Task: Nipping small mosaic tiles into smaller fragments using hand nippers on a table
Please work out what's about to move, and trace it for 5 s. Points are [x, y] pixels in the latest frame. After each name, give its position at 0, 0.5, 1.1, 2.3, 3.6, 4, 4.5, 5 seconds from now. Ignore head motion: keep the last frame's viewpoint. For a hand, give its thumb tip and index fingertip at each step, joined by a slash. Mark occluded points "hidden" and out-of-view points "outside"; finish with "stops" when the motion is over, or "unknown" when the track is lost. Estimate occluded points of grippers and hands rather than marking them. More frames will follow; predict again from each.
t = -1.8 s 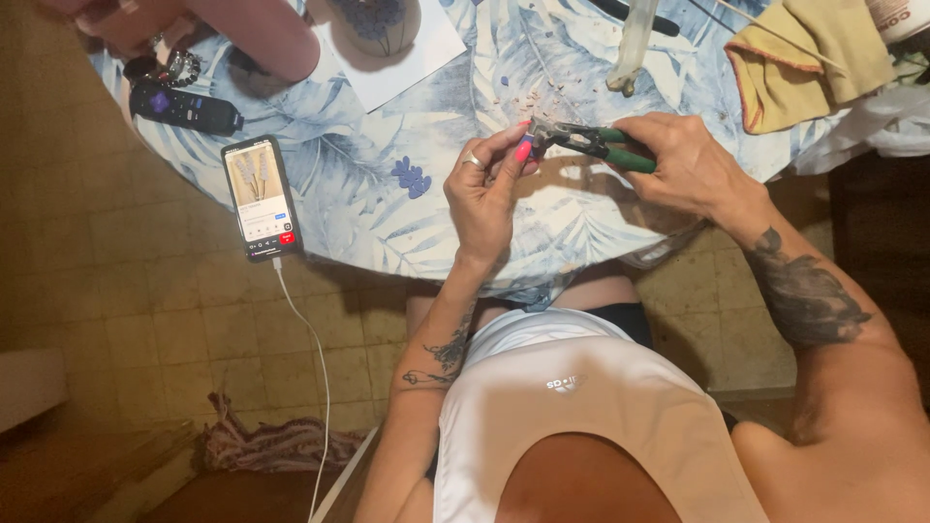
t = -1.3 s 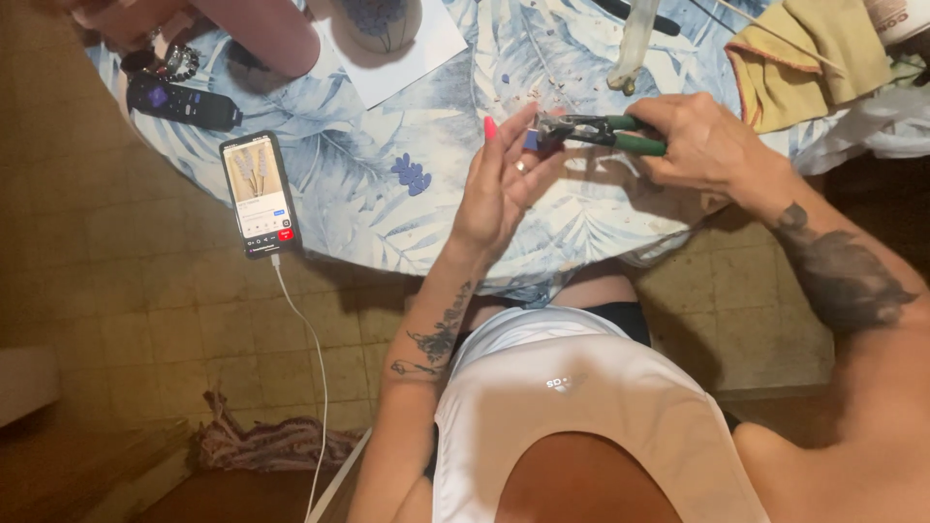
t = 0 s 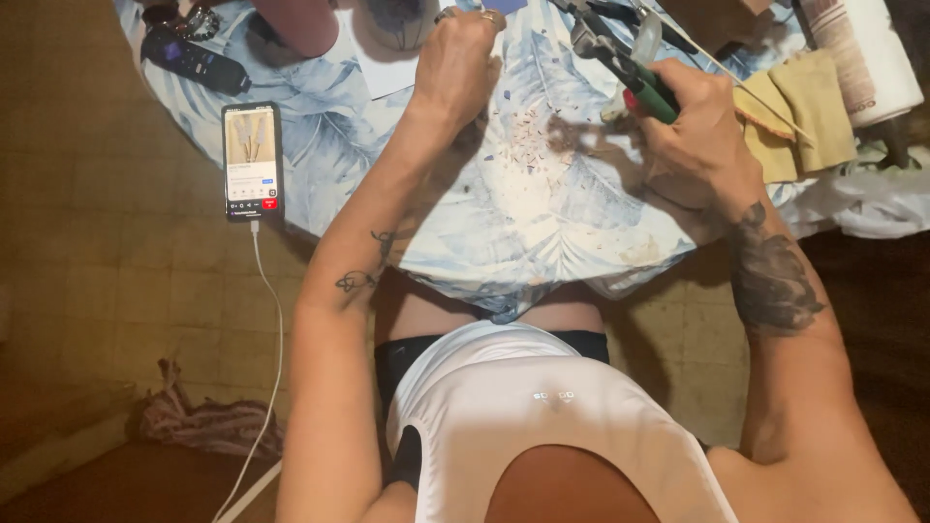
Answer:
green-handled tile nippers: [625, 68] [643, 85] [639, 84] [656, 29] [632, 62] [641, 33] [583, 66] [585, 75]
small blue tile piece: hidden hidden hidden [599, 69] hidden hidden hidden [529, 60]
left hand: [477, 61]/[489, 45] [497, 66]/[502, 52] [496, 85]/[507, 65] [581, 73]/[579, 72] [571, 105]/[562, 128] [566, 86]/[548, 110] [499, 40]/[491, 87] [519, 44]/[498, 88]
right hand: [638, 99]/[637, 88] [649, 113]/[656, 100] [649, 113]/[649, 100] [595, 82]/[605, 53] [567, 118]/[587, 78] [593, 83]/[597, 69] [610, 91]/[599, 78] [603, 98]/[597, 71]

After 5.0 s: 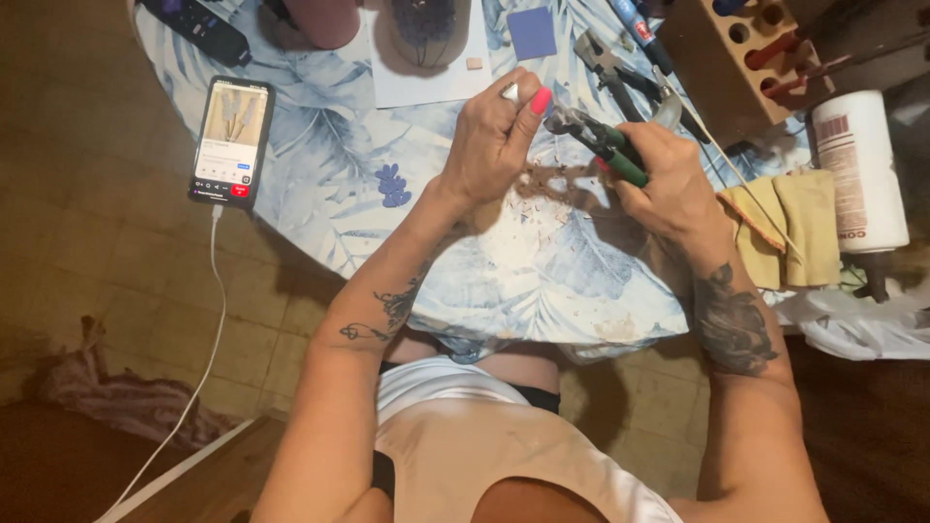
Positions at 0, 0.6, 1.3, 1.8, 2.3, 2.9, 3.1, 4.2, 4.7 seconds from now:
small blue tile piece: [548, 115] [549, 120] [556, 128] [561, 121] [560, 126] [564, 132] [560, 135] [564, 127] [565, 128]
left hand: [542, 96]/[509, 133] [544, 102]/[524, 136] [554, 114]/[529, 136] [554, 112]/[540, 133] [553, 117]/[535, 140] [557, 124]/[533, 145] [555, 127]/[532, 148] [559, 124]/[554, 139] [558, 122]/[550, 140]
right hand: [612, 167]/[611, 139] [621, 163]/[631, 162] [629, 170]/[623, 143] [635, 168]/[627, 151] [637, 162]/[624, 137] [634, 158]/[650, 163] [636, 158]/[638, 152] [626, 159]/[636, 150] [622, 165]/[640, 152]

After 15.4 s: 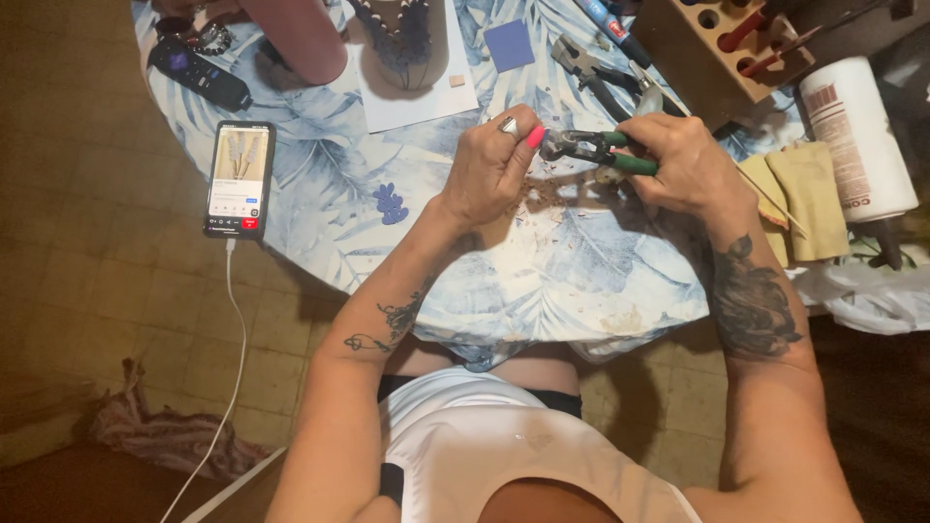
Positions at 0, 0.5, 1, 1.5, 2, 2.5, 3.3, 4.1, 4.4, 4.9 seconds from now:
right hand: [609, 155]/[622, 144] [604, 163]/[616, 138] [607, 163]/[616, 135] [607, 160]/[622, 140] [608, 162]/[616, 134] [606, 161]/[616, 135] [604, 161]/[614, 136] [604, 160]/[616, 137] [607, 158]/[612, 127] [607, 156]/[609, 130]

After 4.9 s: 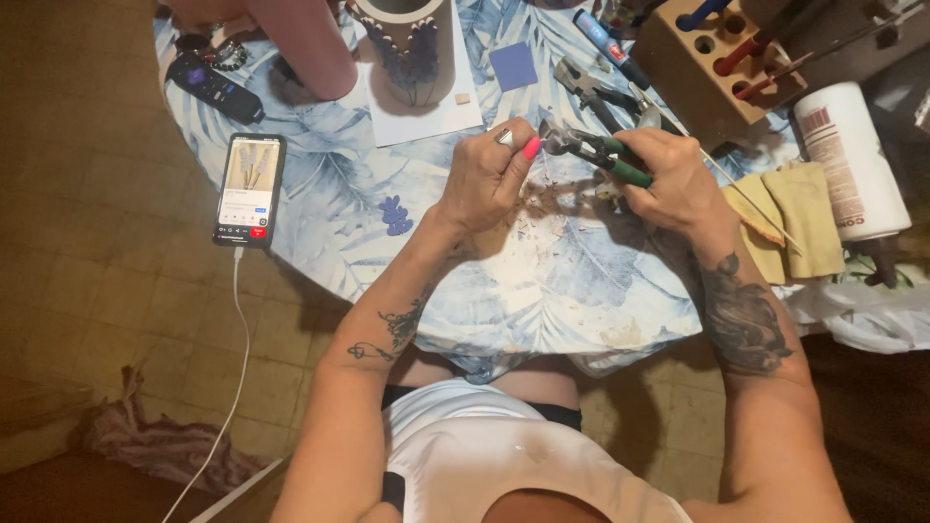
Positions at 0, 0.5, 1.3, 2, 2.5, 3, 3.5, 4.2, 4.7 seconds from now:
green-handled tile nippers: [596, 151] [596, 150] [590, 144] [592, 145] [593, 145] [592, 145] [593, 127] [598, 178] [590, 154]
left hand: [532, 141]/[530, 159] [531, 139]/[531, 158] [530, 139]/[540, 163] [533, 140]/[541, 166] [533, 138]/[540, 163] [531, 142]/[535, 166] [568, 172]/[571, 199] [590, 203]/[589, 219] [529, 138]/[541, 164]
right hand: [607, 173]/[609, 148] [604, 172]/[612, 151] [607, 169]/[605, 140] [612, 173]/[606, 145] [606, 171]/[607, 145] [606, 170]/[607, 143] [571, 179]/[635, 139] [615, 215]/[590, 202] [602, 186]/[599, 158]

